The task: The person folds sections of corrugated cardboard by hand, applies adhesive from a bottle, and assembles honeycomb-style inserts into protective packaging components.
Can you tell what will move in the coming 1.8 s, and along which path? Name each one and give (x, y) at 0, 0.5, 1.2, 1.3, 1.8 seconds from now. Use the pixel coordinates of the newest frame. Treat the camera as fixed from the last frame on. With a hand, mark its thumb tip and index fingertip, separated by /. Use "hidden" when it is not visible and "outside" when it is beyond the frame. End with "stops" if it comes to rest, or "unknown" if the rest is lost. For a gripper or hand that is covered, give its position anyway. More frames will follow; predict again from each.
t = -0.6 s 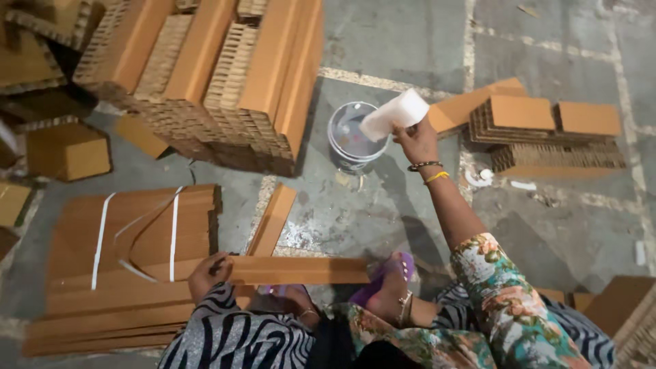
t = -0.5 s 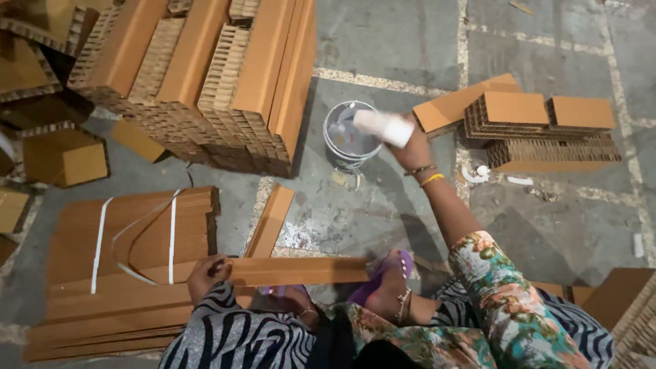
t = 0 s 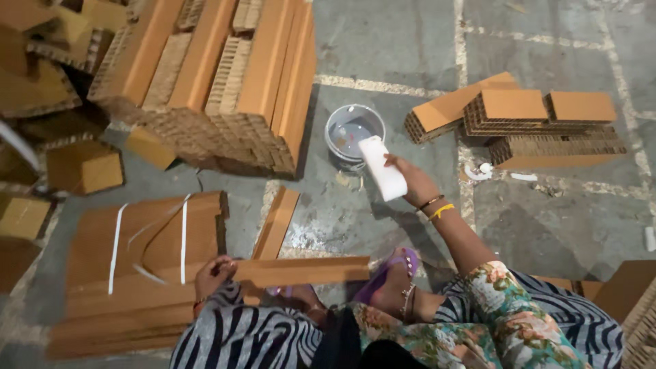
white foam block: (382, 168) (406, 162) (424, 191) (410, 209) (403, 233)
brown folded cardboard strip: (300, 271) (313, 262) (357, 221) (356, 215) (383, 226)
left hand: (233, 260)/(232, 256) (263, 236)/(258, 229) (335, 183)/(336, 178) (331, 180)/(333, 175) (362, 220)/(372, 171)
right hand: (391, 182)/(385, 158) (405, 174)/(415, 155) (439, 206)/(428, 195) (421, 224)/(423, 206) (390, 250)/(410, 222)

